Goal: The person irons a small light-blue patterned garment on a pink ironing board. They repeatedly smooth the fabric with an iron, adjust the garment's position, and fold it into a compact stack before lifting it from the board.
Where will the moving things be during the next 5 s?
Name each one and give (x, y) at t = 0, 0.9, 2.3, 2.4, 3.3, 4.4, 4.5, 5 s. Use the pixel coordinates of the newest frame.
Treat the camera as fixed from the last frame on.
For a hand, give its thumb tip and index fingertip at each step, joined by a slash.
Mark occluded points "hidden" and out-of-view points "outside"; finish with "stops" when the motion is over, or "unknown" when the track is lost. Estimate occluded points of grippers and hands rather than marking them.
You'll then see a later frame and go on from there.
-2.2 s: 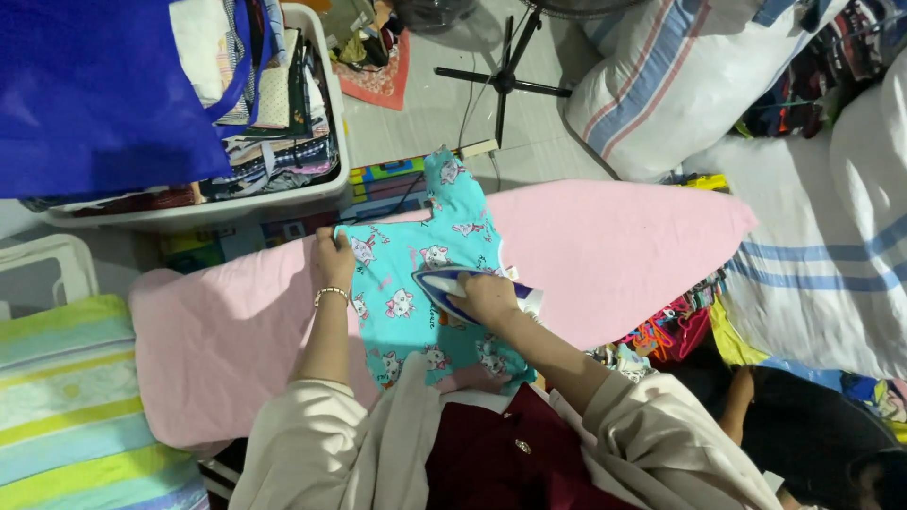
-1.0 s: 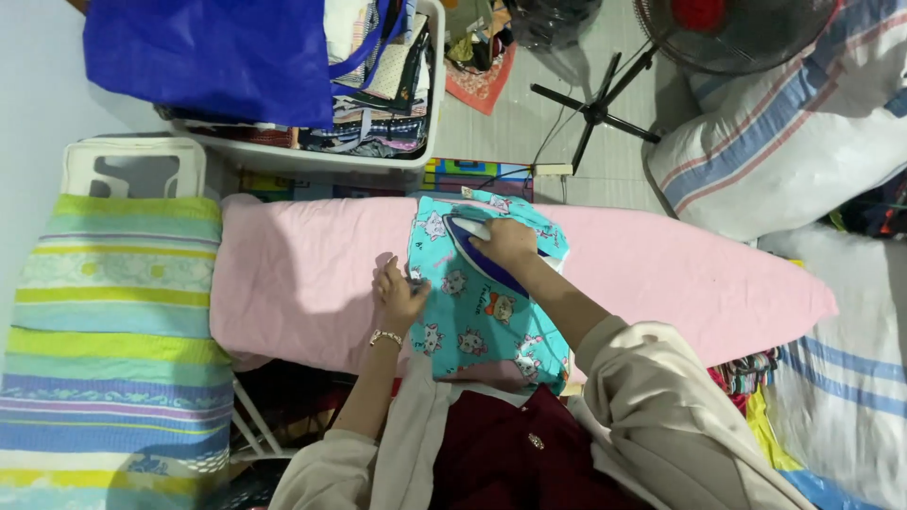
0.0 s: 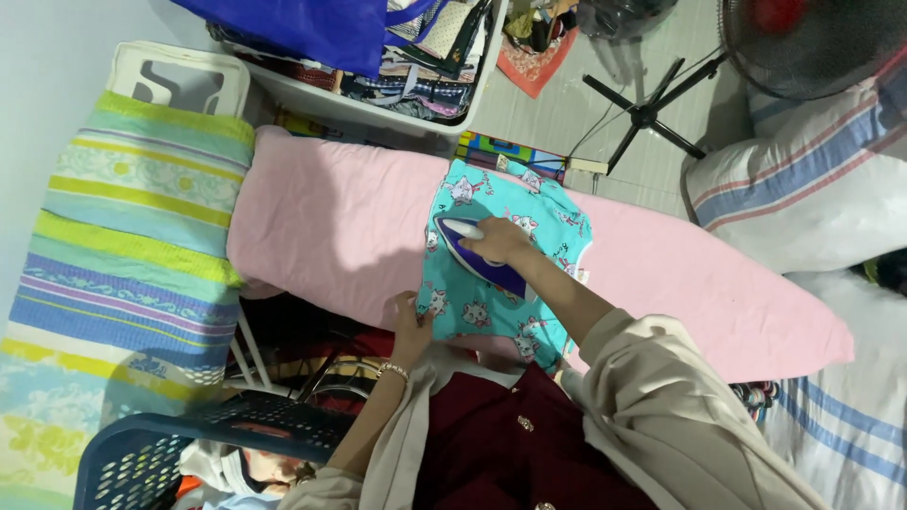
purple and white iron: (485, 256) (483, 293) (682, 318) stops
left hand: (432, 312)/(418, 295) (426, 322)/(425, 316) (436, 328)/(440, 319) (436, 330)/(442, 322) (438, 293)/(433, 285) (427, 300)/(427, 304) (429, 313)/(427, 318) (437, 323)/(428, 313)
right hand: (459, 244)/(477, 234) (452, 283)/(469, 275) (544, 351)/(566, 346) (533, 357)/(551, 349) (587, 313)/(585, 317) (581, 311)/(592, 308) (578, 319)/(589, 312) (553, 318)/(565, 288)

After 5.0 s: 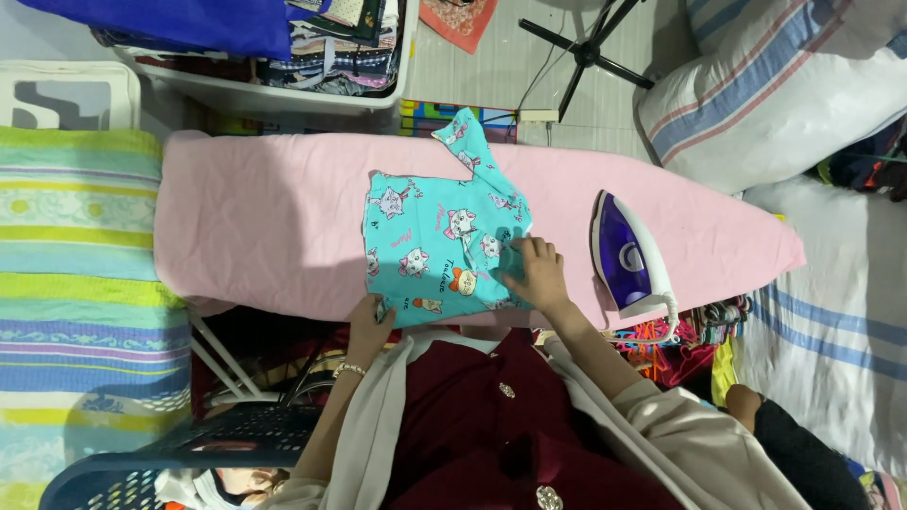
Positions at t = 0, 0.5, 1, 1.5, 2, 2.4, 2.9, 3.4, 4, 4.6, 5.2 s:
purple and white iron: (631, 255) (631, 255) (631, 255) (631, 257) (616, 255) (581, 264) (497, 260) (491, 245) (495, 257) (609, 265) (610, 264)
left hand: (393, 306)/(383, 298) (388, 305)/(382, 298) (390, 304)/(378, 292) (426, 252)/(424, 238) (462, 212)/(455, 202) (458, 197)/(452, 188) (398, 250)/(390, 230) (392, 287)/(381, 266) (388, 274)/(378, 259) (448, 151)/(451, 130) (475, 132)/(477, 130)
right hand: (507, 279)/(514, 247) (488, 230)/(487, 226) (475, 224)/(467, 214) (592, 232)/(601, 208) (617, 247)/(645, 240) (584, 253)/(600, 253) (488, 249)/(509, 246) (483, 227)/(504, 230) (485, 241)/(504, 239) (622, 244)/(630, 252) (624, 242)/(630, 253)

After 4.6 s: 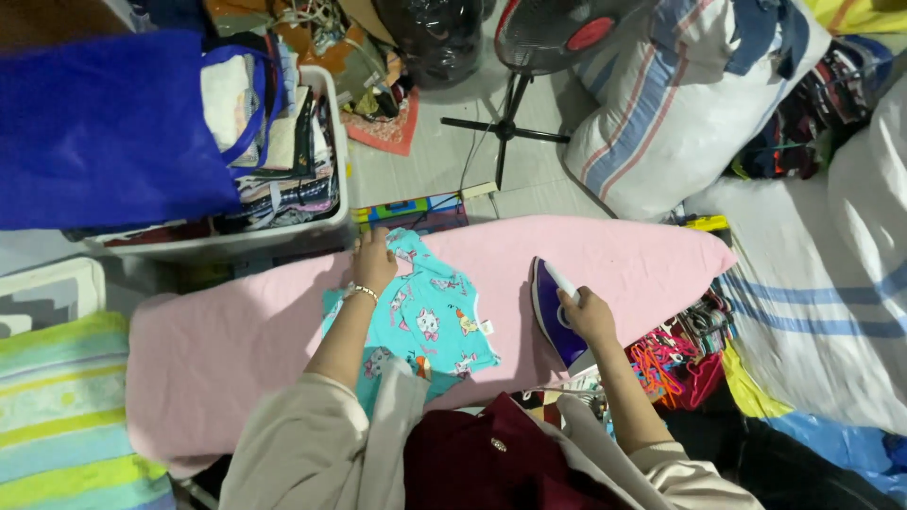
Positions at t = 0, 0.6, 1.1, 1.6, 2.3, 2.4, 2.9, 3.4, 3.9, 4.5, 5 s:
light-blue cat-print shirt: (412, 319) (415, 331) (413, 331) (405, 334) (404, 335) (402, 338) (395, 336) (397, 334) (397, 336) (403, 337) (404, 338)
purple and white iron: (563, 313) (560, 313) (558, 314) (549, 312) (484, 318) (484, 318) (442, 339) (443, 332) (446, 327) (539, 291) (581, 297)
left hand: (387, 253)/(385, 235) (404, 232)/(406, 230) (416, 291)/(426, 292) (422, 345)/(419, 328) (402, 325)/(398, 327) (394, 327)/(393, 331) (394, 346)/(372, 338) (394, 341)/(367, 336) (392, 345)/(368, 338) (397, 342)/(382, 335) (393, 332)/(376, 326)
right hand: (562, 292)/(575, 296) (559, 292)/(571, 298) (557, 292)/(571, 298) (542, 294)/(556, 292) (472, 313)/(489, 306) (468, 314)/(486, 305) (420, 339)/(438, 320) (426, 335)/(440, 313) (426, 323)/(442, 305) (529, 276)/(544, 270) (547, 286)/(568, 261)

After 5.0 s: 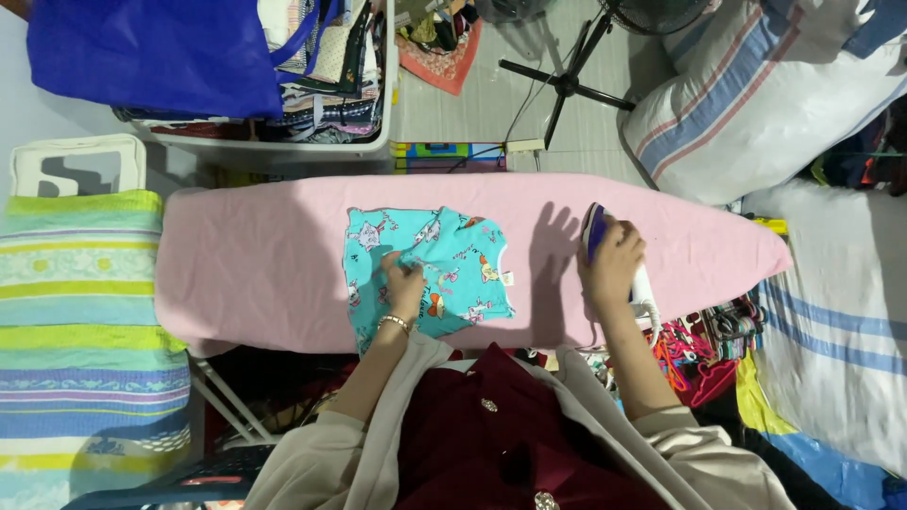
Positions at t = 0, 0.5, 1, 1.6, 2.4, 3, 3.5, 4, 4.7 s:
light-blue cat-print shirt: (425, 272) (425, 264) (423, 267) (416, 261) (413, 247) (408, 235) (424, 267) stops
left hand: (415, 264)/(400, 256) (435, 193)/(435, 179) (405, 318)/(399, 294) (355, 293)/(347, 300) (344, 245)/(325, 229) (329, 220)/(313, 204) (362, 314)/(352, 297) (381, 291)/(375, 276) (476, 265)/(473, 258)
right hand: (583, 247)/(612, 225) (458, 281)/(466, 255) (473, 289)/(488, 263) (479, 249)/(481, 249) (474, 256)/(491, 245) (495, 225)/(491, 228) (497, 313)/(504, 310) (493, 310)/(506, 305) (494, 304)/(504, 299)

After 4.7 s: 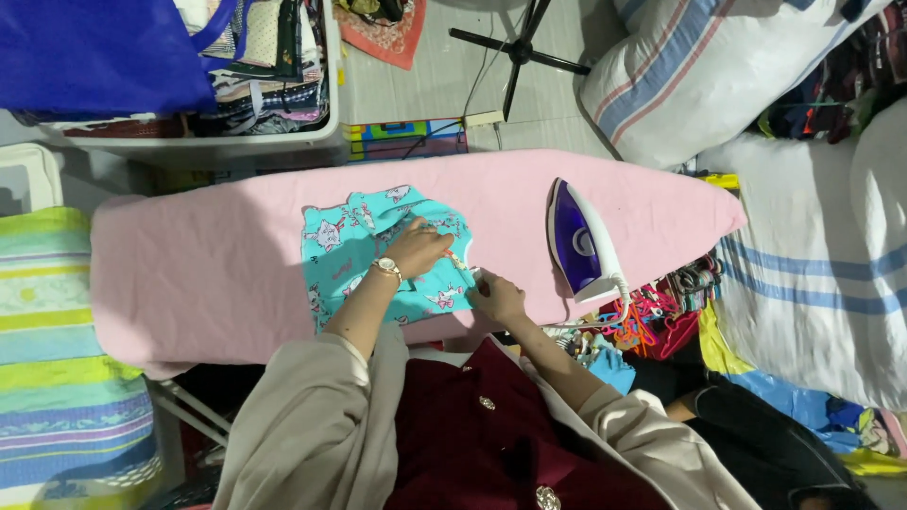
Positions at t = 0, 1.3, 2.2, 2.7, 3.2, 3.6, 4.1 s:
light-blue cat-print shirt: (385, 261) (390, 263) (388, 268) (388, 287) stops
left hand: (446, 256)/(442, 249) (342, 272)/(345, 250) (320, 234)/(329, 222) (320, 288)/(325, 289) (368, 314)/(356, 284) (418, 276)/(410, 263) (388, 282)/(387, 300)
right hand: (468, 294)/(477, 287) (455, 264)/(449, 244) (400, 186)/(394, 177) (458, 255)/(454, 254) (450, 284)/(443, 277) (426, 285)/(428, 255) (436, 252)/(434, 240)

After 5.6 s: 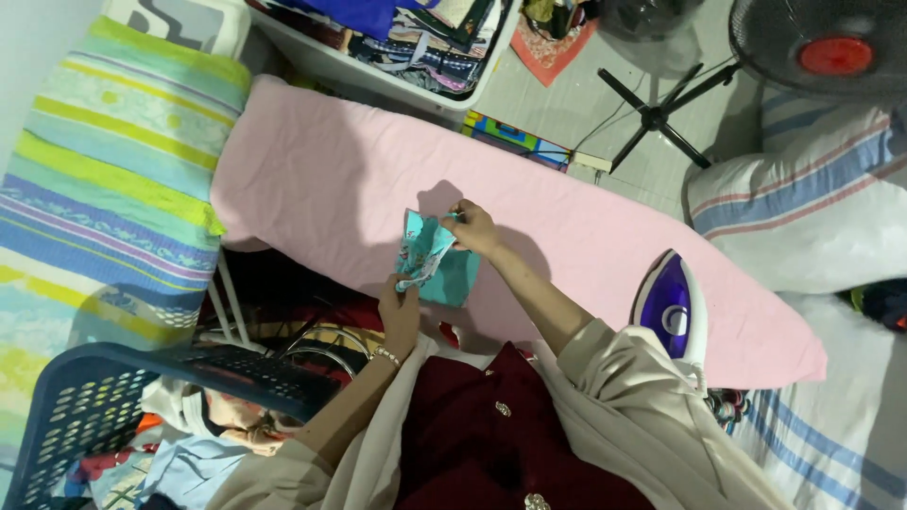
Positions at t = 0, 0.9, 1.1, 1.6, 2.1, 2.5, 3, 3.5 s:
purple and white iron: (672, 317) (664, 307) (665, 310) (507, 259) (448, 263) (439, 261) (452, 274) (594, 269)
left hand: (411, 288)/(412, 284) (400, 273)/(375, 283) (406, 276)/(386, 280) (396, 284)/(389, 286) (397, 285)/(393, 289) (399, 284)/(394, 288) (407, 280)/(386, 286) (427, 288)/(415, 304)
right hand: (443, 223)/(449, 217) (664, 292)/(704, 298) (673, 290)/(698, 299) (504, 237)/(523, 228) (441, 234)/(449, 215) (429, 238)/(439, 216) (443, 253)/(448, 231) (608, 237)/(624, 225)

